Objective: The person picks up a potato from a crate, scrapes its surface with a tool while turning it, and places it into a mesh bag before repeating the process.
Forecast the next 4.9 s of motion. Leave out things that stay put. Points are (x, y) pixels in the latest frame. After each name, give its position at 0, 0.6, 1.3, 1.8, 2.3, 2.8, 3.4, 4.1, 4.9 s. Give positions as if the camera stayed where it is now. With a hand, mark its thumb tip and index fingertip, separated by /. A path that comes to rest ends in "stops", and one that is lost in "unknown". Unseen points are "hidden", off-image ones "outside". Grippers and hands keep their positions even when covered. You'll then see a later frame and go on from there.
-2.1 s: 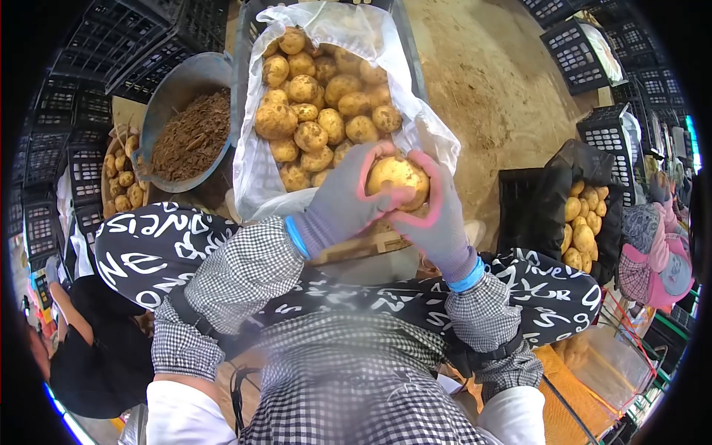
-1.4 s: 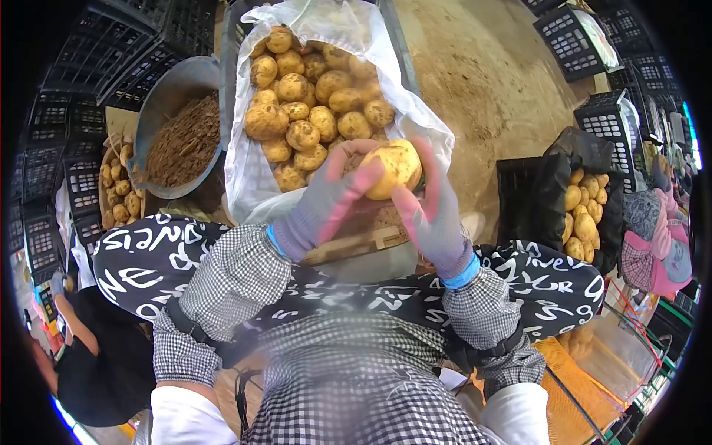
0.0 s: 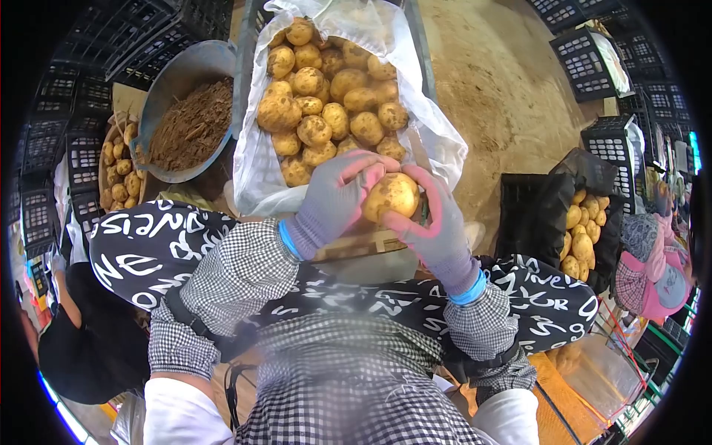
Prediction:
small scraping knife with green cord: (418, 150) (436, 144) (399, 173) (404, 169) (459, 146) (437, 157) (449, 140) (427, 162) (475, 140)
yellow potato with dirt spots: (392, 198) (402, 189) (402, 168) (395, 168) (398, 173) (403, 178) (411, 184) (401, 175) (409, 175)
left hand: (387, 183)/(390, 164) (394, 168)/(398, 153) (403, 189)/(389, 148) (402, 183)/(386, 153) (399, 178)/(390, 152) (384, 165)/(395, 148) (408, 201)/(408, 157) (404, 196)/(397, 150) (406, 188)/(402, 151)
right hand: (388, 218)/(411, 166) (399, 216)/(422, 158) (426, 210)/(421, 171) (417, 215)/(412, 179) (461, 179)/(459, 149) (424, 192)/(418, 162) (435, 188)/(434, 157) (441, 195)/(438, 159) (450, 187)/(462, 150)

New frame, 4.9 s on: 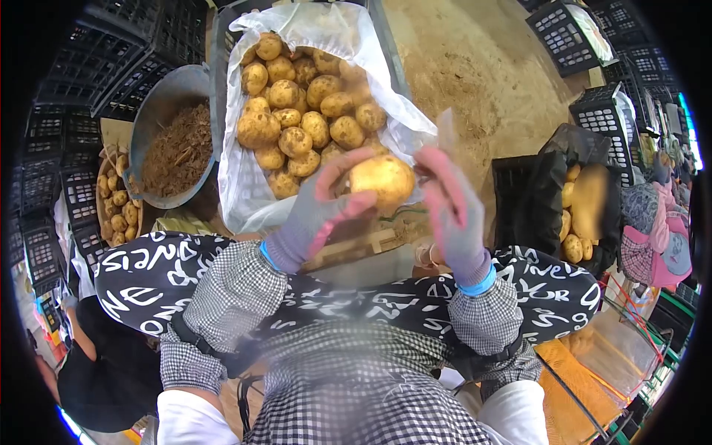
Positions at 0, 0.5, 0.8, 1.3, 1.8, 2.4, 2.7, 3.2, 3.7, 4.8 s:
small scraping knife with green cord: (445, 136) (589, 208) (577, 166) (516, 152) (430, 141) (401, 158) (410, 153) (414, 150) hidden (592, 205)
yellow potato with dirt spots: (380, 181) (615, 206) hidden hidden hidden hidden hidden hidden hidden hidden
small yellow potato: hidden hidden hidden (386, 200) (401, 196) (385, 200) (386, 197) (396, 199) (411, 209) (616, 201)
left hand: (375, 197)/(373, 157) (346, 129)/(332, 109) (356, 106)/(337, 87) (394, 209)/(387, 183) (401, 223)/(406, 163) (386, 192)/(382, 160) (387, 203)/(392, 167) (387, 229)/(395, 171) (391, 195)/(402, 182) (348, 138)/(345, 110)
right hand: (425, 188)/(433, 147) (614, 231)/(605, 201) (574, 188)/(571, 162) (387, 235)/(401, 172) (404, 226)/(417, 160) (387, 226)/(394, 170) (388, 224)/(401, 165) (390, 223)/(407, 159) (402, 229)/(419, 176) (612, 214)/(609, 195)

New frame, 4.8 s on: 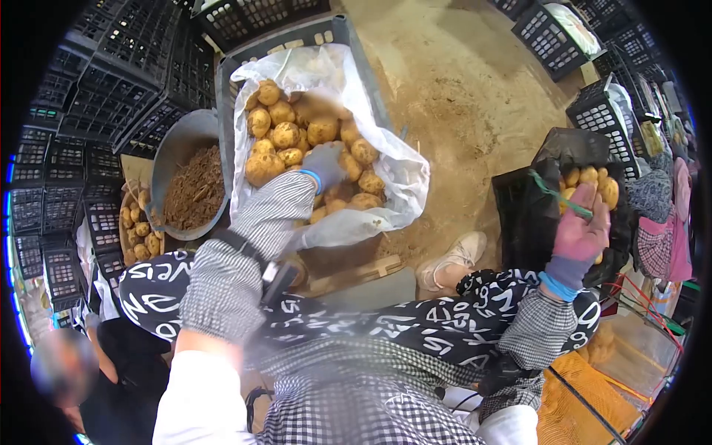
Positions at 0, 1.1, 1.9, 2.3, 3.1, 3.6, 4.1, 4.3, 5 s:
small scraping knife with green cord: (583, 202) hidden (380, 176) (381, 176) (429, 159) (663, 320) (561, 221) (460, 163) (390, 175)
long oval yellow potato: (348, 166) (374, 233) (361, 236) (371, 220) (425, 180) hidden hidden hidden hidden
round mottled yellow potato: hidden hidden hidden hidden hidden hidden (364, 183) (357, 213) (367, 209)
left hand: (344, 171)/(339, 146) (354, 212)/(376, 215) (342, 205)/(370, 212) (340, 199)/(365, 203) (293, 150)/(298, 132) (364, 174)/(361, 154) (376, 215)/(367, 152) (379, 244)/(363, 172) (352, 204)/(365, 191)
right hand: (604, 207)/(599, 188) (381, 209)/(378, 200) (380, 209)/(370, 193) (362, 229)/(371, 186) (430, 182)/(415, 163) unknown

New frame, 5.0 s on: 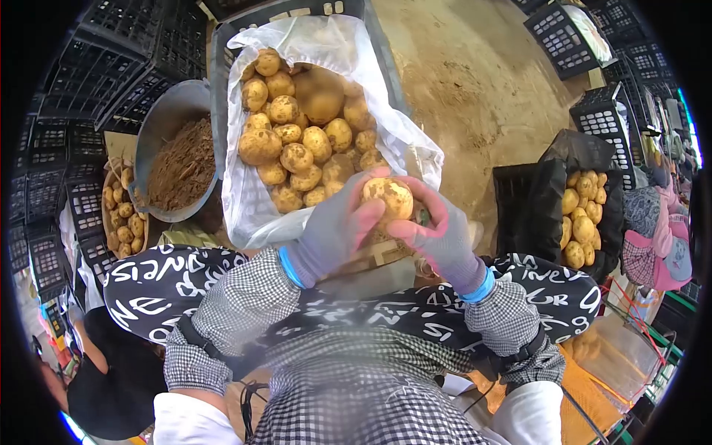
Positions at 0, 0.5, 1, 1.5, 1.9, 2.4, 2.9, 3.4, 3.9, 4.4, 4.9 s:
small scraping knife with green cord: (413, 165) (418, 173) (410, 173) (430, 183) (435, 172) (427, 171) (442, 163) (388, 196) (365, 208) (369, 209) (437, 171)
round mottled yellow potato: (387, 201) (389, 210) (388, 216) (398, 196) (377, 193) (388, 203) (383, 203) (376, 200) (373, 208) (378, 207) (382, 201)
left hand: (376, 197)/(384, 181) (392, 210)/(393, 185) (376, 195)/(394, 193) (372, 183)/(374, 182) (376, 187)/(373, 175) (399, 231)/(388, 163) (369, 184)/(391, 186) (365, 179)/(391, 186) (360, 190)/(388, 197) (363, 192)/(389, 199) (395, 239)/(381, 170)
right hand: (393, 226)/(399, 183) (400, 230)/(403, 186) (388, 238)/(390, 184) (419, 205)/(394, 192) (428, 199)/(408, 179) (409, 207)/(400, 180) (424, 198)/(417, 171) (407, 232)/(398, 191) (392, 242)/(377, 205) (393, 238)/(389, 200) (420, 203)/(415, 171)

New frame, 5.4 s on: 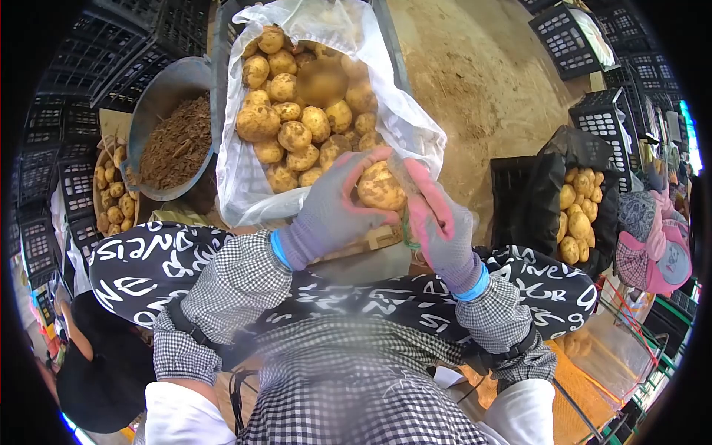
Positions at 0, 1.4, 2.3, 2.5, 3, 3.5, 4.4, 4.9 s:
small scraping knife with green cord: (400, 174) (373, 186) (575, 170) (466, 146) (394, 156) (408, 151) (389, 165) (394, 162)
large yellow potato: hidden hidden (317, 130) (371, 164) (384, 204) (389, 189) (387, 208) (393, 204)
left hand: (393, 218)/(387, 152) (392, 215)/(388, 156) (328, 127)/(307, 120) (372, 143)/(371, 149) (370, 160)/(374, 157) (392, 204)/(386, 156) (386, 211)/(383, 180) (393, 213)/(385, 179)
right hand: (414, 204)/(407, 172) (394, 220)/(388, 188) (569, 188)/(568, 159) (424, 205)/(449, 150) (396, 249)/(387, 163) (380, 227)/(394, 160) (369, 249)/(384, 181) (375, 239)/(385, 175)

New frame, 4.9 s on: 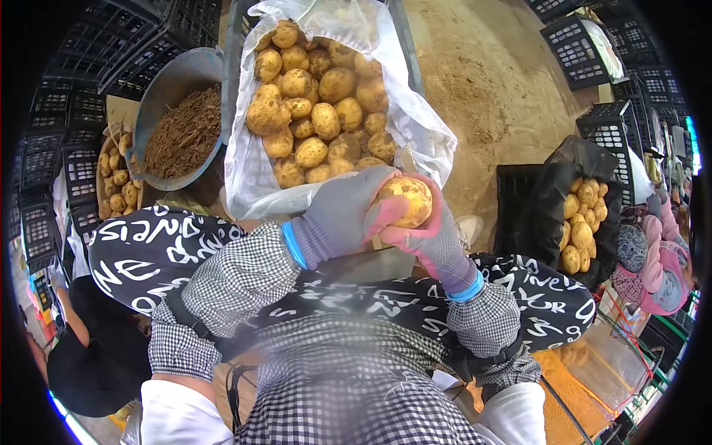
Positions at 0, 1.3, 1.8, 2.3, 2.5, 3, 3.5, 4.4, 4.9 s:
small scraping knife with green cord: (407, 161) (438, 149) (437, 149) (450, 156) (460, 141) (414, 165) (377, 185) (423, 172) (424, 172)
large yellow potato: (404, 202) (404, 184) (404, 189) (405, 185) (391, 174) (388, 183) (386, 183) (392, 172) (390, 166)
left hand: (404, 211)/(397, 178) (403, 205)/(391, 154) (396, 197)/(394, 162) (381, 164)/(407, 171) (358, 148)/(398, 161) (367, 150)/(401, 170) (364, 152)/(397, 176) (400, 195)/(381, 146) (399, 191)/(378, 141)
right hand: (385, 236)/(397, 174) (428, 199)/(427, 161) (429, 198)/(426, 165) (440, 185)/(429, 163) (456, 182)/(455, 146) (430, 194)/(424, 157) (403, 221)/(392, 182) (447, 195)/(436, 163) (446, 198)/(430, 170)

